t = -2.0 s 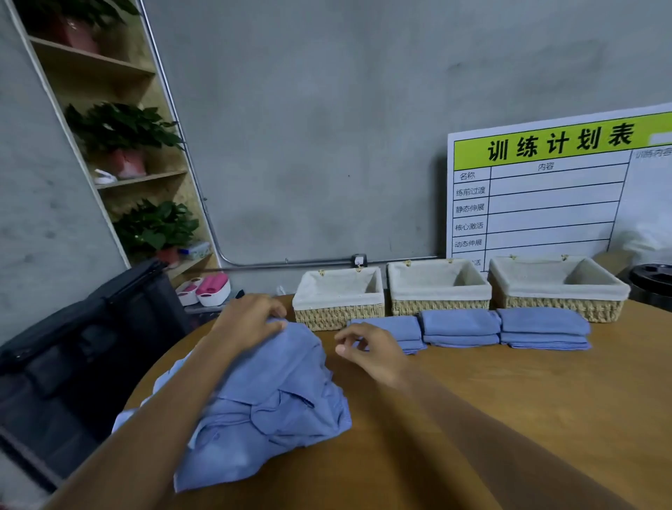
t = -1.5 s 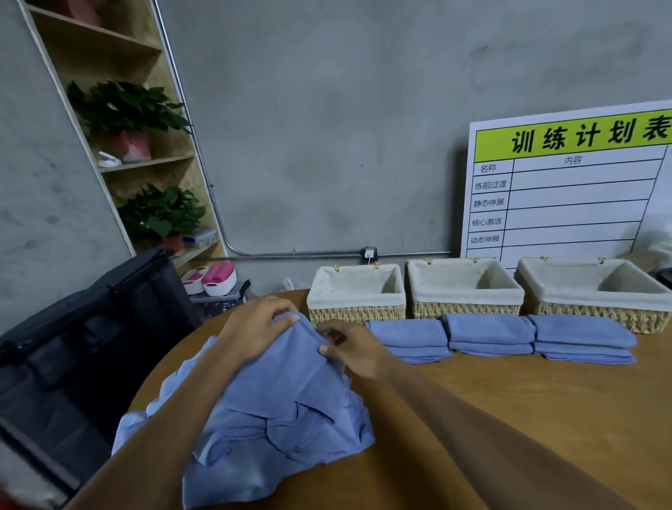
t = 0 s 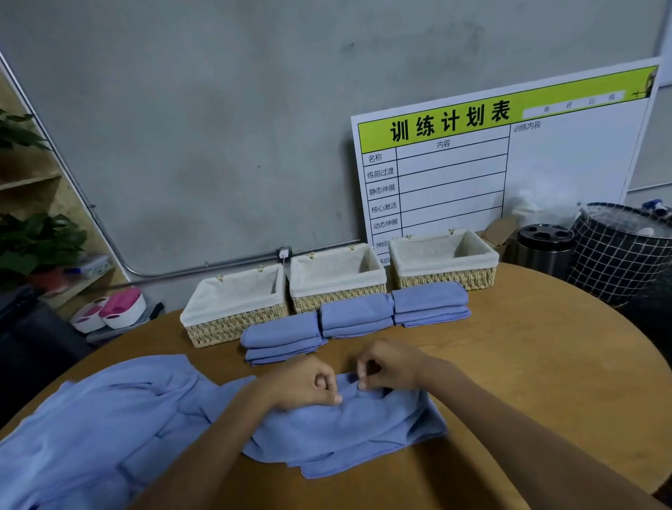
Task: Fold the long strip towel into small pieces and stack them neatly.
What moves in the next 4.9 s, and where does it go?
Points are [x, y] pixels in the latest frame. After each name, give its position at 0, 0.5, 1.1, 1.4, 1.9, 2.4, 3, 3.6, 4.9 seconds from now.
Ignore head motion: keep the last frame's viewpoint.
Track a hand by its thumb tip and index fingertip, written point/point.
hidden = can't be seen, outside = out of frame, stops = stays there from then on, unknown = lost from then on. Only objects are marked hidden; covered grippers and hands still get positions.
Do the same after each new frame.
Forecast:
long blue towel: [341, 423] [342, 391] [333, 352] [333, 336] [336, 292] [335, 279] [335, 270] [326, 311] [376, 377]
left hand: [344, 398]/[335, 399] [328, 327]/[318, 325] [322, 280]/[304, 274] [310, 253]/[263, 246] [262, 197]/[245, 213] [261, 188]/[228, 190] [253, 188]/[216, 199] [211, 204]/[175, 218] [252, 261]/[232, 262]
right hand: [359, 382]/[363, 382] [346, 320]/[360, 325] [348, 283]/[358, 272] [332, 244]/[355, 262] [350, 192]/[368, 189] [352, 194]/[401, 191] [385, 198]/[428, 206] [412, 179]/[476, 190] [446, 232]/[500, 233]

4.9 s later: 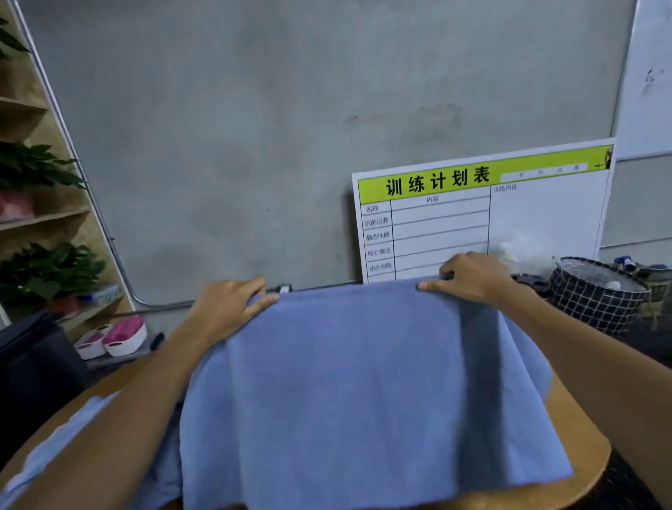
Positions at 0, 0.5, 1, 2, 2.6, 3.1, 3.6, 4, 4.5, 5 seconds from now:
long blue towel: [362, 394] [386, 437] [396, 448] [384, 446] [388, 444] stops
left hand: [273, 298]/[255, 298] [309, 376]/[296, 380] [308, 394]/[306, 390] [304, 399]/[300, 386] [310, 395]/[301, 381] [326, 409]/[317, 385] [326, 410]/[317, 385] [323, 408]/[317, 384] [316, 387]/[314, 378] [314, 384]/[311, 383]
right hand: [419, 282]/[459, 285] [426, 359]/[446, 363] [444, 376]/[445, 365] [438, 377]/[435, 370] [439, 378]/[435, 369] [439, 376]/[434, 370] [438, 374]/[434, 370] [439, 374]/[434, 370] [447, 354]/[444, 355] [452, 351]/[453, 354]

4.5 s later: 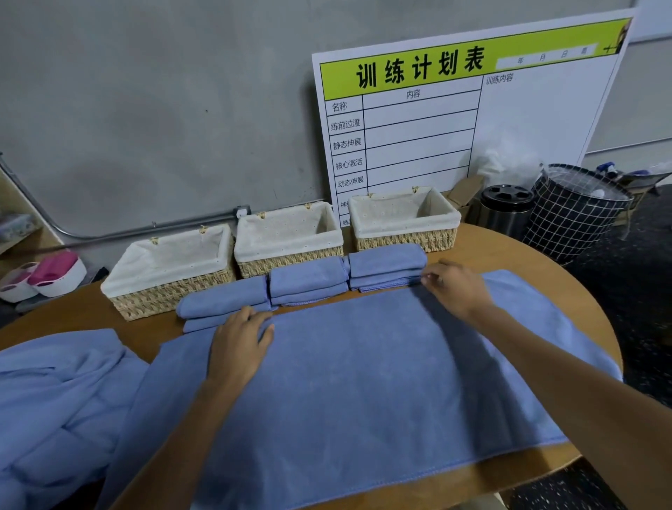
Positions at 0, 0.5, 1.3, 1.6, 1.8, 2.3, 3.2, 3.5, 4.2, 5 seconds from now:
long blue towel: [362, 384] [358, 386] [349, 370] [362, 384] [360, 380] [354, 376] [349, 376] [343, 376] [343, 363] [350, 363]
left hand: [268, 330]/[266, 318] [265, 327]/[259, 328] [248, 297]/[246, 302] [259, 333]/[257, 342] [260, 327]/[256, 337] [251, 353]/[248, 355] [247, 396]/[247, 390] [246, 389]/[243, 382] [248, 398]/[251, 385] [245, 428]/[254, 407]
right hand: [429, 282]/[425, 282] [435, 278]/[436, 281] [424, 272]/[430, 276] [435, 306]/[437, 306] [432, 303]/[434, 305] [445, 316]/[452, 318] [452, 348]/[450, 343] [457, 326]/[452, 326] [459, 336]/[444, 327] [468, 351]/[460, 342]

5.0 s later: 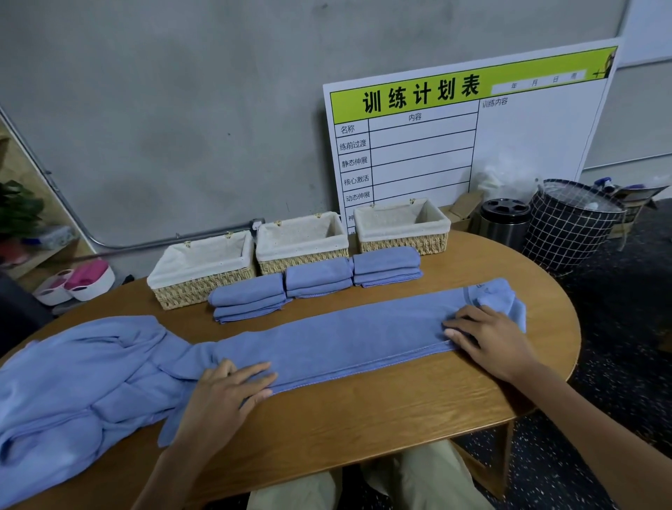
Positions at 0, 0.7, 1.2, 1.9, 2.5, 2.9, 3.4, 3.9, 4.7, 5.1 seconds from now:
long blue towel: [352, 339] [363, 340] [371, 339] [351, 346] [372, 339] [387, 337] [381, 335] [380, 339] [377, 339] [364, 345]
left hand: [267, 384]/[273, 374] [309, 370]/[297, 359] [351, 359]/[345, 327] [451, 296]/[448, 290] [505, 280]/[505, 273] [504, 272]/[510, 262] [549, 325]/[537, 320] [554, 330]/[546, 333] [524, 328]/[525, 311] [505, 337]/[493, 302]
right hand: [449, 328]/[445, 325] [464, 324]/[470, 319] [478, 320]/[490, 317] [503, 319]/[499, 317] [507, 298]/[520, 272] [531, 290]/[536, 278] [545, 317]/[548, 307] [566, 334]/[560, 312] [555, 320]/[546, 313] [510, 308]/[498, 300]

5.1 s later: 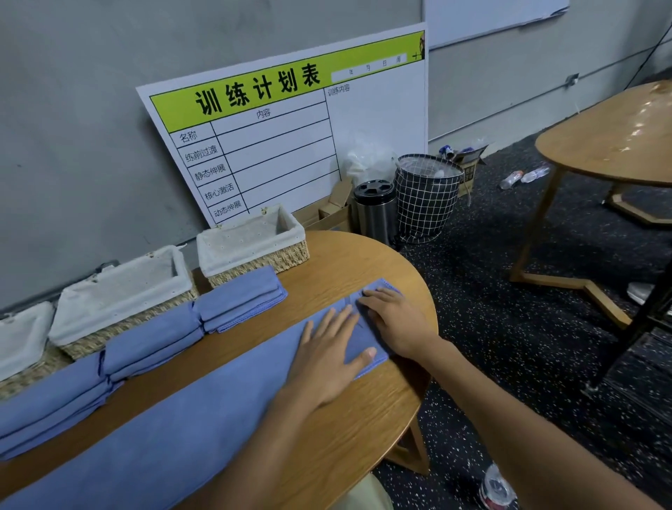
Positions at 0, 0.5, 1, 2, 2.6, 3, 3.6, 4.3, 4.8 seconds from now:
long blue towel: [220, 415] [223, 406] [221, 415] [225, 409] [223, 410] [206, 420] [180, 437] [190, 430] [212, 416]
left hand: [372, 347]/[356, 308] [320, 346]/[314, 317] [273, 398]/[252, 359] [166, 459]/[144, 414] outside outside outside outside outside/[61, 469]
right hand: [374, 309]/[363, 302] [329, 328]/[322, 309] [283, 344]/[282, 323] [235, 387]/[231, 356] outside outside outside outside [75, 493]/[90, 445]

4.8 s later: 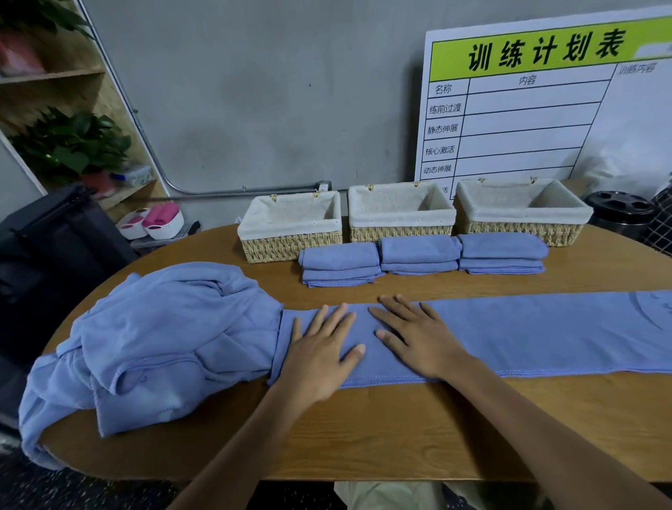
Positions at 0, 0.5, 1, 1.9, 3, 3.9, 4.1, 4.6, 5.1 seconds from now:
long blue towel: [488, 336] [499, 335] [501, 338] [491, 335] [490, 337] [471, 333] [479, 333] [499, 339] [479, 335]
left hand: [363, 345]/[355, 310] [375, 343]/[360, 306] [416, 335]/[397, 299] [523, 320]/[498, 289] [581, 333]/[559, 298] outside/[664, 291] outside outside [638, 236]/[652, 218]
right hand: [382, 330]/[371, 306] [424, 329]/[414, 300] [460, 327]/[451, 296] [552, 323]/[521, 293] [668, 321]/[625, 294] outside outside outside outside

